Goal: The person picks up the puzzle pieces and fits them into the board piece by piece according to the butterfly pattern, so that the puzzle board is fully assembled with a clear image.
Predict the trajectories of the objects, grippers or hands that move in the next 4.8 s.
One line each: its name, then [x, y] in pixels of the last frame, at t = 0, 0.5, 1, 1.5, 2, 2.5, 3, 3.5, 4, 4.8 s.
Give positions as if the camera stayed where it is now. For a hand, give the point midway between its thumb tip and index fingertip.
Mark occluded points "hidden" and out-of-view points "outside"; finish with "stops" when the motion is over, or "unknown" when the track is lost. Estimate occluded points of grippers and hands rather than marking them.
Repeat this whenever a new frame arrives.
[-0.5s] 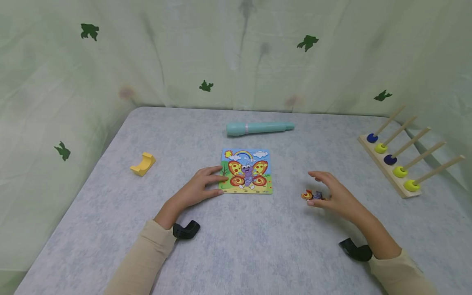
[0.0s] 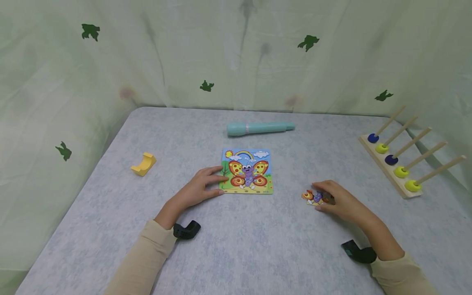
purple butterfly body puzzle piece: [315, 197] [312, 197] [279, 181] [248, 182] stops
right hand: [306, 196] [301, 198] [268, 181] [240, 181] [236, 182] [235, 183] [250, 176] [308, 184] [324, 199] [327, 201]

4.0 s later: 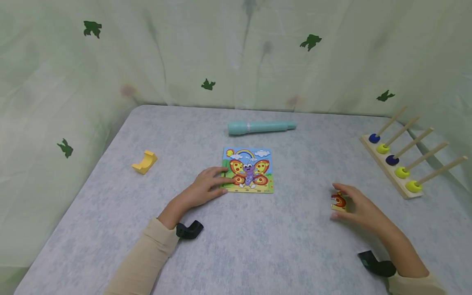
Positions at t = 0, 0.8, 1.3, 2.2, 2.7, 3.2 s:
orange wing corner puzzle piece: [339, 202] [338, 202] [338, 203] [277, 184] [262, 181] hidden
right hand: [324, 199] [328, 200] [328, 201] [270, 183] [255, 179] unknown

